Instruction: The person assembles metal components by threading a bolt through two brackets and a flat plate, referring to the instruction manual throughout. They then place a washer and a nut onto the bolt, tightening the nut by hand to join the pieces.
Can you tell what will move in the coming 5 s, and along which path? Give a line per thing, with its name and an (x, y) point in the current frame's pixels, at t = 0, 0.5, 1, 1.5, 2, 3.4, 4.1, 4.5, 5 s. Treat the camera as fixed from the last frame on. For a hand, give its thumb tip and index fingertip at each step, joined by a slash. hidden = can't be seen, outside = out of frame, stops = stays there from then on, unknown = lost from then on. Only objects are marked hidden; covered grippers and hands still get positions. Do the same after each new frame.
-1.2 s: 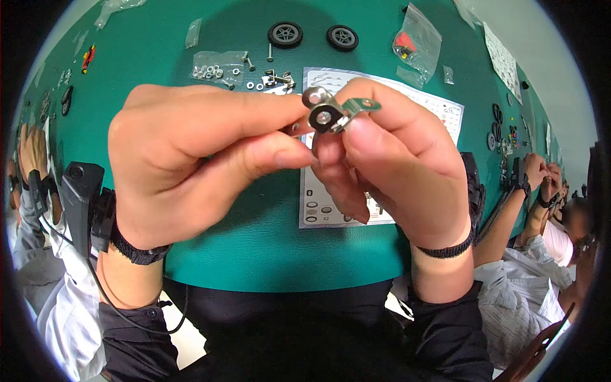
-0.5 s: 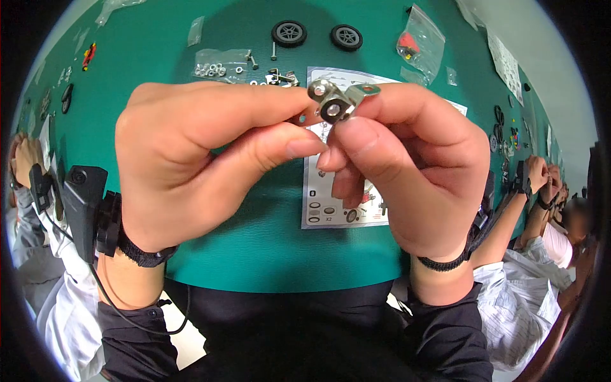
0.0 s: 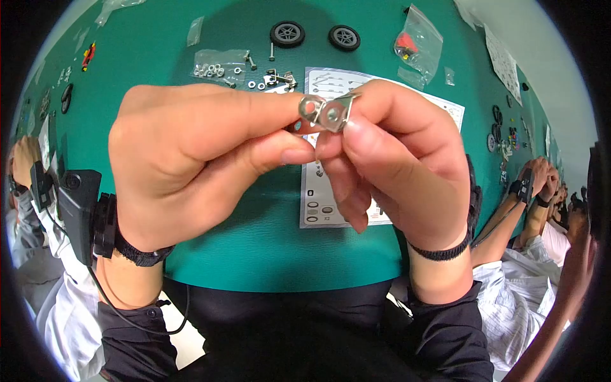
bolted metal bracket assembly: (325, 113) (322, 96) (329, 118) (338, 136) (334, 106) (346, 107) (349, 115) (345, 109) (345, 115)
left hand: (293, 148)/(298, 113) (294, 136)/(299, 104) (300, 149)/(304, 119) (306, 156)/(308, 128) (305, 141)/(302, 123) (311, 147)/(305, 127) (310, 148)/(306, 136) (319, 149)/(317, 133) (310, 157)/(304, 145)
right hand: (357, 124)/(335, 151) (358, 102)/(323, 96) (357, 134)/(347, 122) (359, 146)/(339, 157) (357, 124)/(347, 107) (366, 124)/(339, 114) (355, 133)/(348, 101) (357, 129)/(348, 100) (352, 137)/(342, 116)

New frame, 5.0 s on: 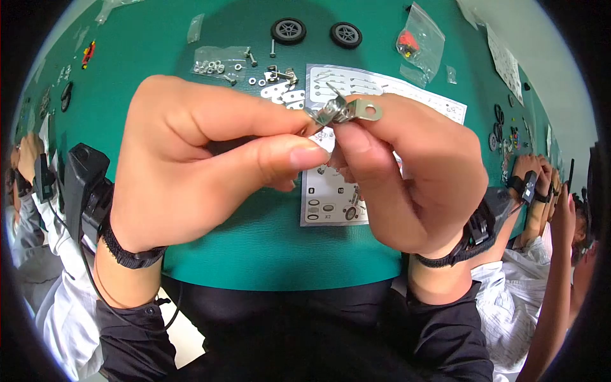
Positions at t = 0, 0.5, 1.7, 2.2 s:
bolted metal bracket assembly: (339, 110) (334, 97) (322, 106) (313, 104)
left hand: (303, 153)/(298, 141) (298, 140)/(298, 124) (291, 135)/(308, 90) (287, 138)/(303, 87)
right hand: (347, 133)/(336, 111) (346, 119)/(332, 100) (334, 127)/(323, 126) (337, 123)/(319, 130)

